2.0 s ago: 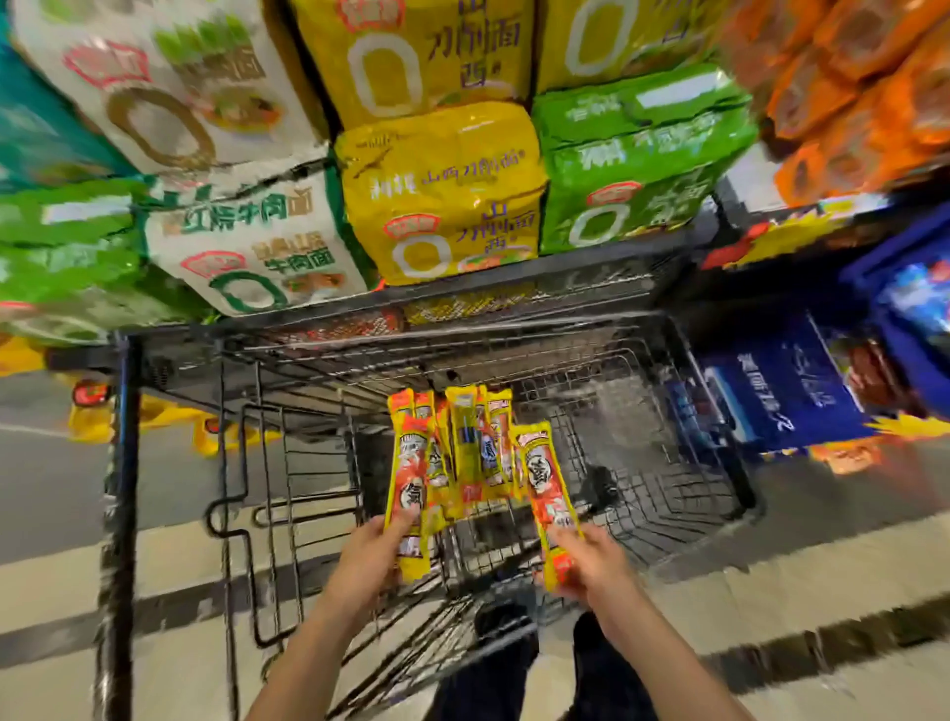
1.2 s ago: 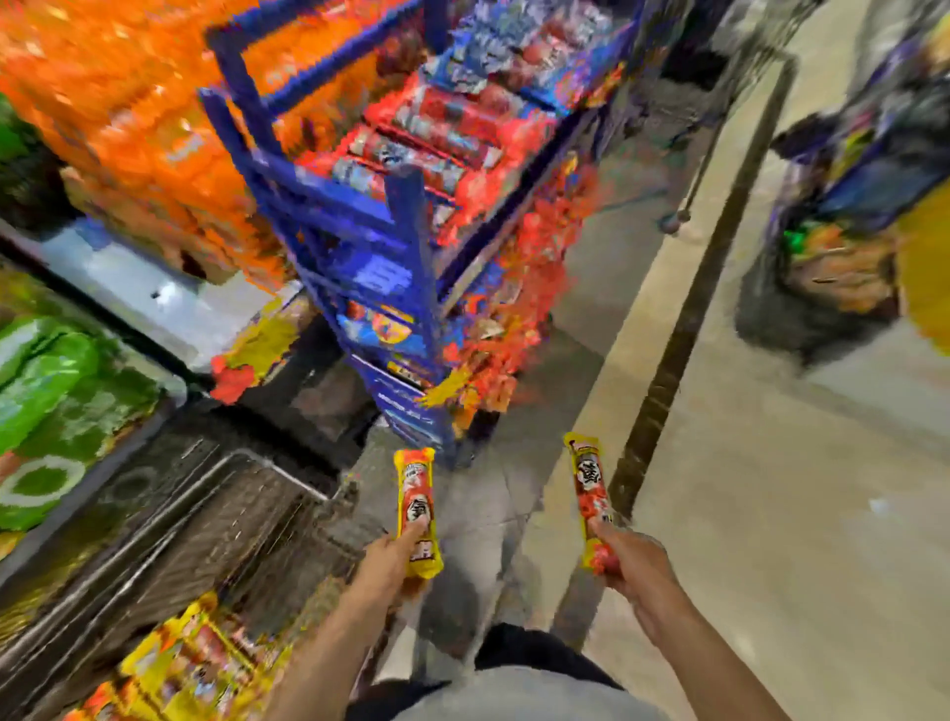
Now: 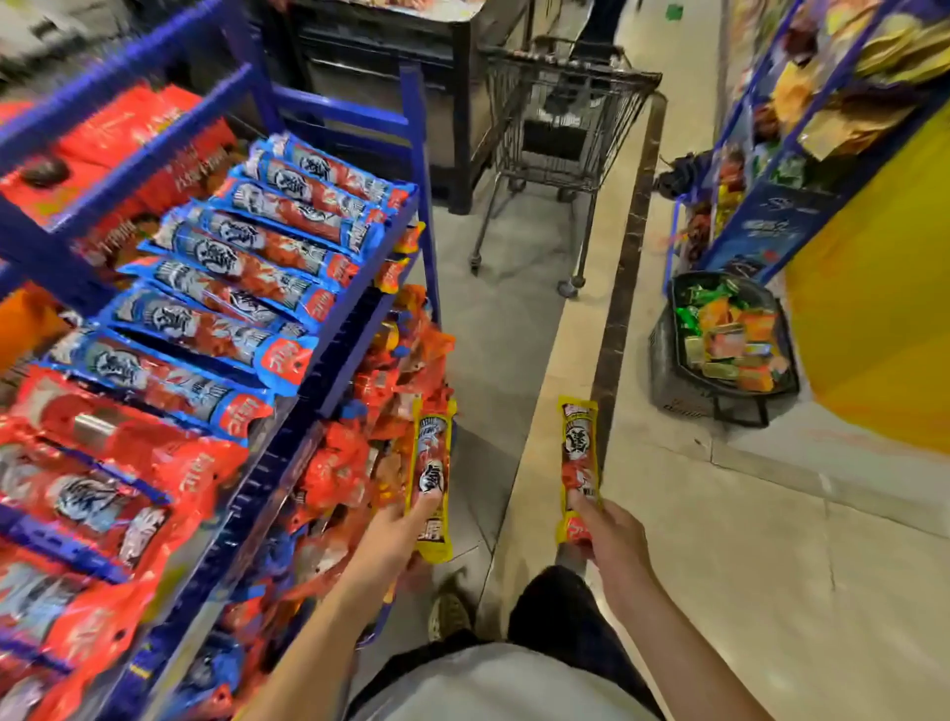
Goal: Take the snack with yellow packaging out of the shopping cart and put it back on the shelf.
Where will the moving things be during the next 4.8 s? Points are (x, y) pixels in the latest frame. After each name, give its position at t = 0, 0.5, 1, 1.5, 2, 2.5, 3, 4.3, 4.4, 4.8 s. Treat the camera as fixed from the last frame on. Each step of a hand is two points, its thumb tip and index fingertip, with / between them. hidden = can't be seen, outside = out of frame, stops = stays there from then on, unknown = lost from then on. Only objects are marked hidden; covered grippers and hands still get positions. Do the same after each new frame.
yellow sausage snack pack: (430, 476) (386, 372) (383, 346) (369, 330) (360, 328) stops
yellow sausage snack pack: (577, 468) (449, 329) (402, 310) (381, 311) (375, 308) (376, 299) (380, 296) hidden hidden hidden
left hand: (442, 488)/(443, 506) (407, 382)/(417, 387) (400, 348)/(405, 356) (365, 326)/(366, 344) (347, 325)/(350, 346) (346, 322)/(345, 347) (348, 349)/(354, 361) outside outside outside
right hand: (571, 496)/(567, 501) (485, 341)/(476, 348) (416, 319)/(417, 320) (385, 309)/(386, 321) (368, 295)/(379, 311) (369, 285)/(379, 302) (407, 325)/(409, 346) outside outside outside

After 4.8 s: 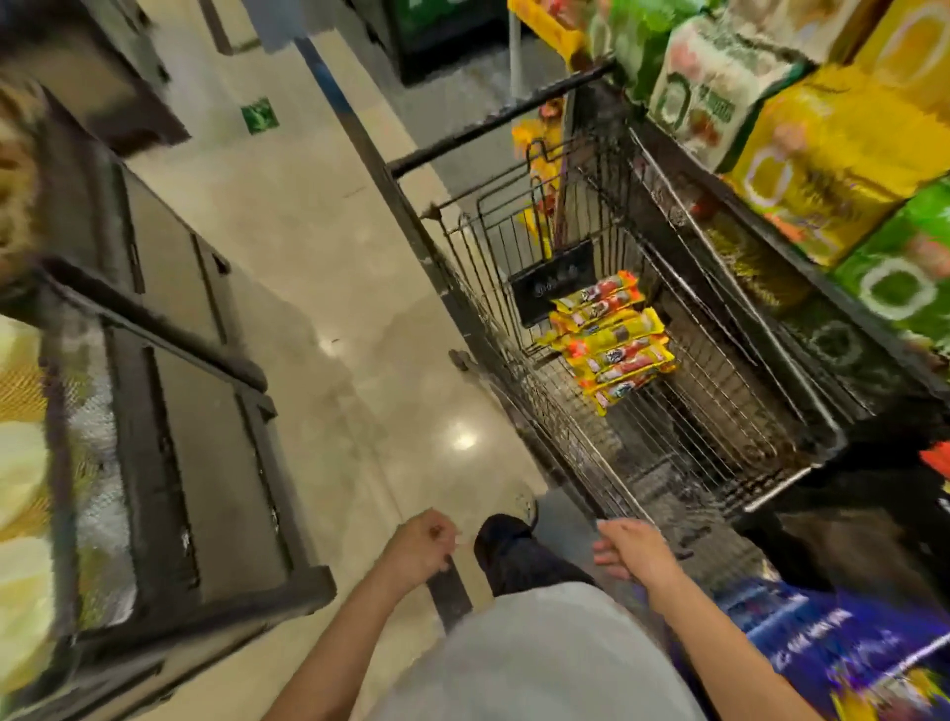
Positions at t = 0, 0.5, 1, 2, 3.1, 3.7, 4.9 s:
yellow sausage snack pack: (597, 291) (597, 291) (597, 291) (586, 282) (625, 452) outside outside
yellow sausage snack pack: hidden (619, 339) (619, 339) (608, 340) (565, 627) outside outside
left hand: (452, 529)/(455, 540) (383, 355)/(387, 363) (563, 264)/(553, 268) (574, 292)/(571, 276) (623, 462)/(618, 454) outside outside
right hand: (599, 529)/(598, 536) (525, 360)/(522, 370) (605, 353)/(603, 359) (596, 337)/(592, 351) (550, 616)/(537, 603) outside outside

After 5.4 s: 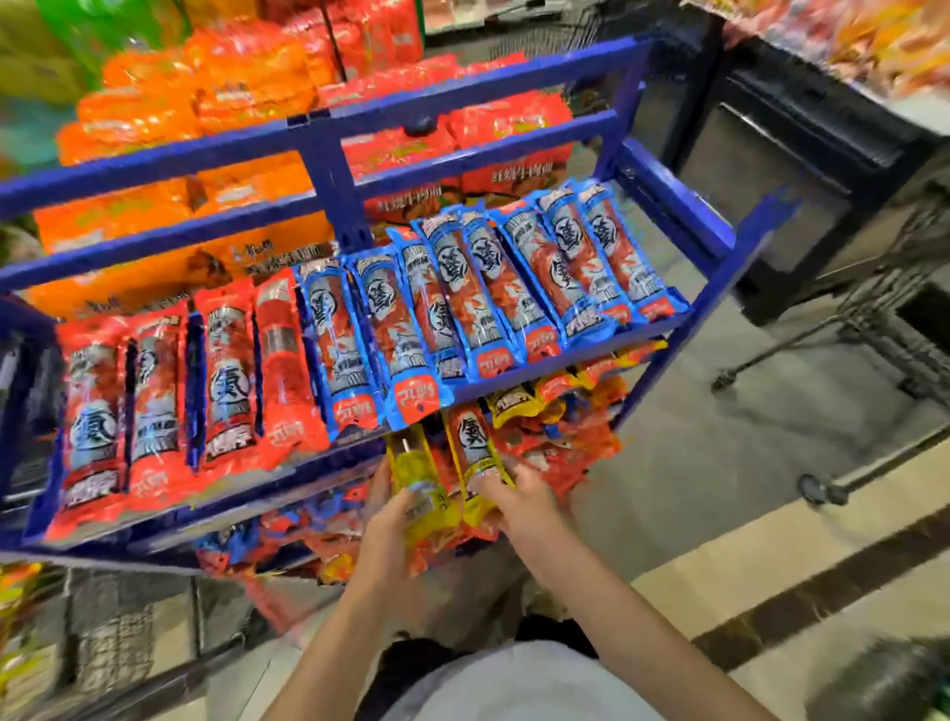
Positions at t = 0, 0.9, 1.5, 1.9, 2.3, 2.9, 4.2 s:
yellow sausage snack pack: (419, 479) (423, 456) (416, 453) (424, 446) stops
yellow sausage snack pack: (475, 458) (468, 429) (464, 427) (478, 423) stops
left hand: (426, 493)/(420, 454) (433, 463)/(411, 449) (413, 446)/(395, 455) (321, 557)/(333, 537) outside outside outside
right hand: (472, 477)/(471, 467) (465, 442)/(467, 455) (456, 443)/(458, 457) (420, 500)/(423, 521) (329, 604)/(333, 617) outside outside

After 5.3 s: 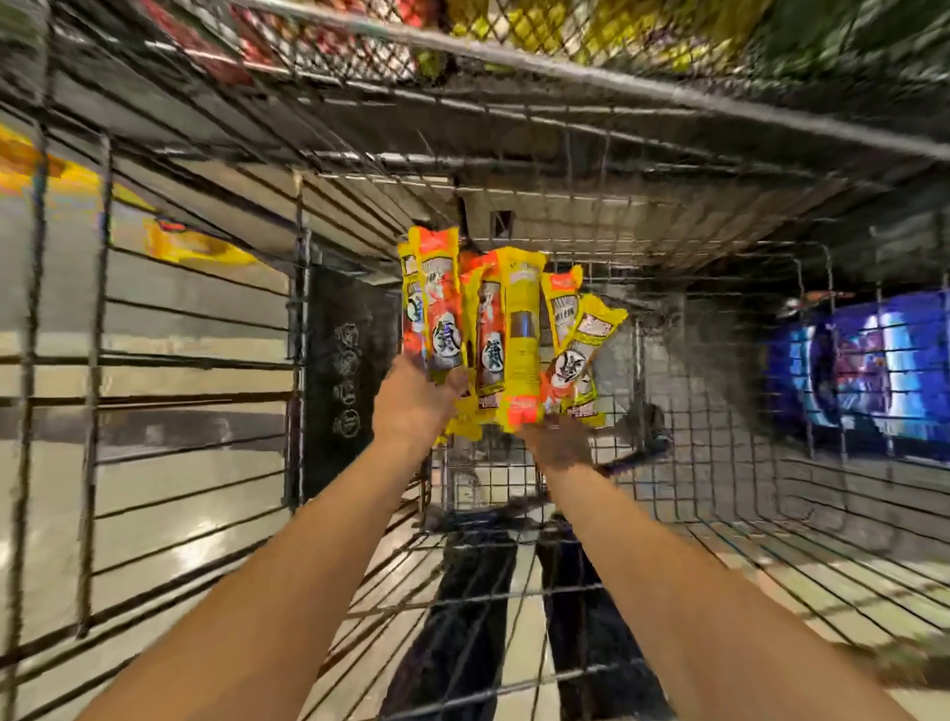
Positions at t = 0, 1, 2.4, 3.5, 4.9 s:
yellow sausage snack pack: (441, 312) (485, 401) hidden hidden outside
yellow sausage snack pack: (576, 357) (826, 500) hidden hidden hidden
left hand: (464, 367)/(428, 370) (525, 487)/(483, 455) unknown
right hand: (523, 432)/(534, 429) (801, 562)/(849, 598) unknown

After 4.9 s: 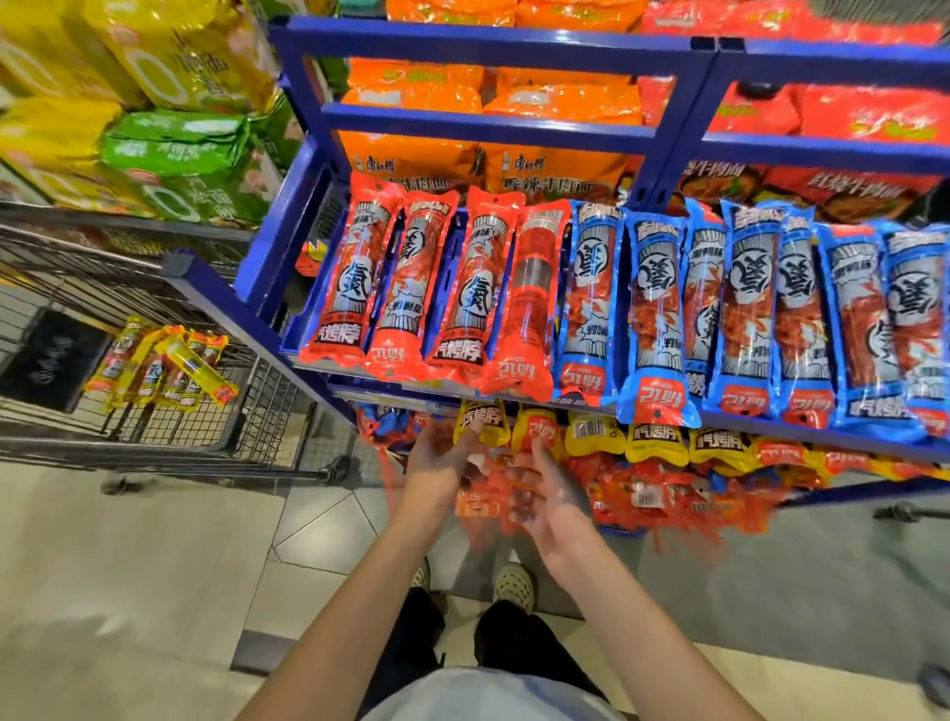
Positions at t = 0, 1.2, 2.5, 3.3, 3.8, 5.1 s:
yellow sausage snack pack: (482, 421) hidden hidden hidden hidden (465, 428)
yellow sausage snack pack: hidden hidden (19, 325) (136, 358) (40, 343) (179, 596)
yellow sausage snack pack: (197, 369) (197, 369) (197, 369) (195, 365) (104, 367) outside
left hand: (477, 422)/(465, 431) outside outside (126, 390)/(116, 390) (41, 355)/(49, 376) (155, 621)/(136, 641)
right hand: (528, 437)/(506, 462) (114, 603)/(141, 603) (73, 385)/(90, 395) (185, 385)/(209, 390) (72, 380)/(110, 398) outside

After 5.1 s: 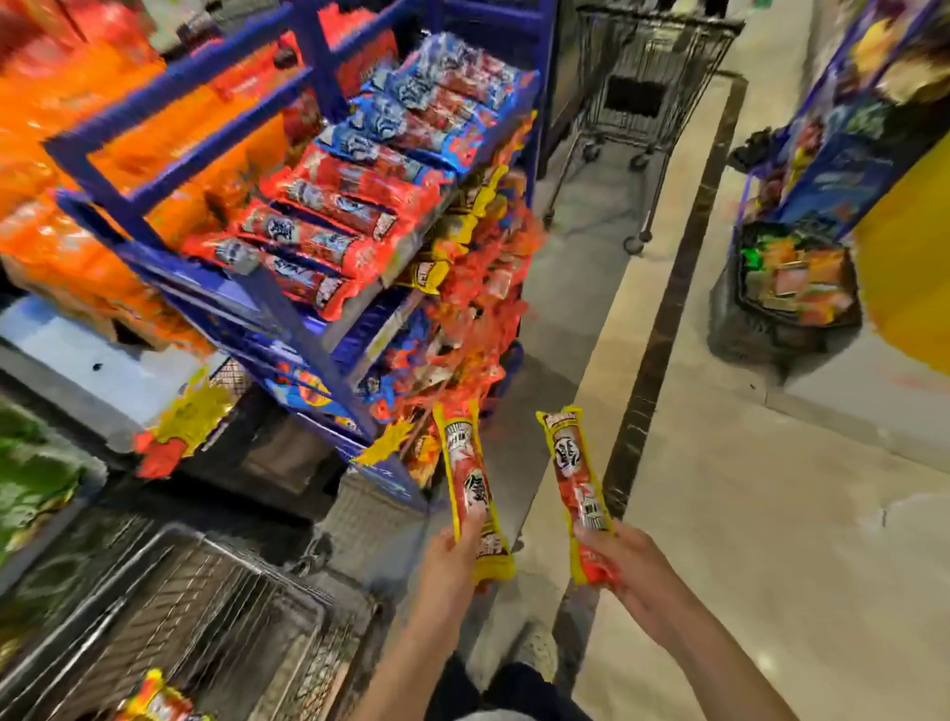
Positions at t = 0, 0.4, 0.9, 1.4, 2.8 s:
yellow sausage snack pack: (471, 488) (402, 394) (396, 350) (378, 335) (385, 315)
yellow sausage snack pack: (577, 494) (468, 367) (424, 308) (406, 303) (413, 280)
left hand: (483, 511)/(494, 544) (425, 398)/(438, 420) (407, 354)/(404, 351) (372, 332)/(362, 336) (403, 605)/(411, 602)
right hand: (572, 530)/(570, 529) (491, 398)/(489, 386) (437, 330)/(431, 321) (396, 299)/(408, 320) (402, 485)/(414, 483)

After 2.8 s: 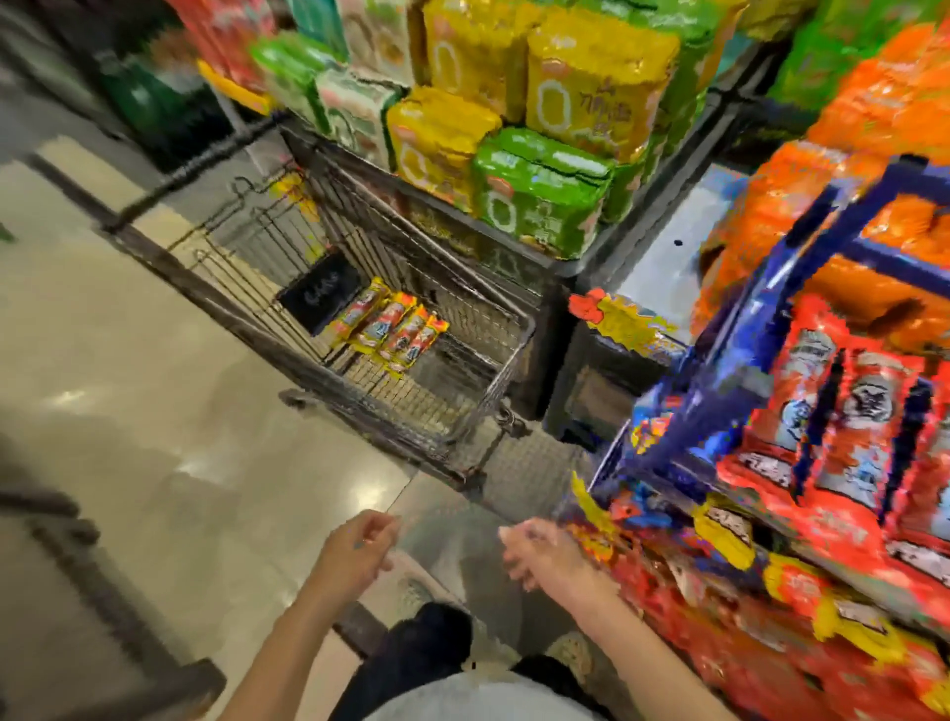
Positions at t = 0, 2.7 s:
yellow sausage snack pack: (420, 342) (395, 342)
left hand: (397, 526)/(398, 533) (346, 329)/(337, 323)
right hand: (507, 532)/(504, 548) (377, 348)/(380, 358)

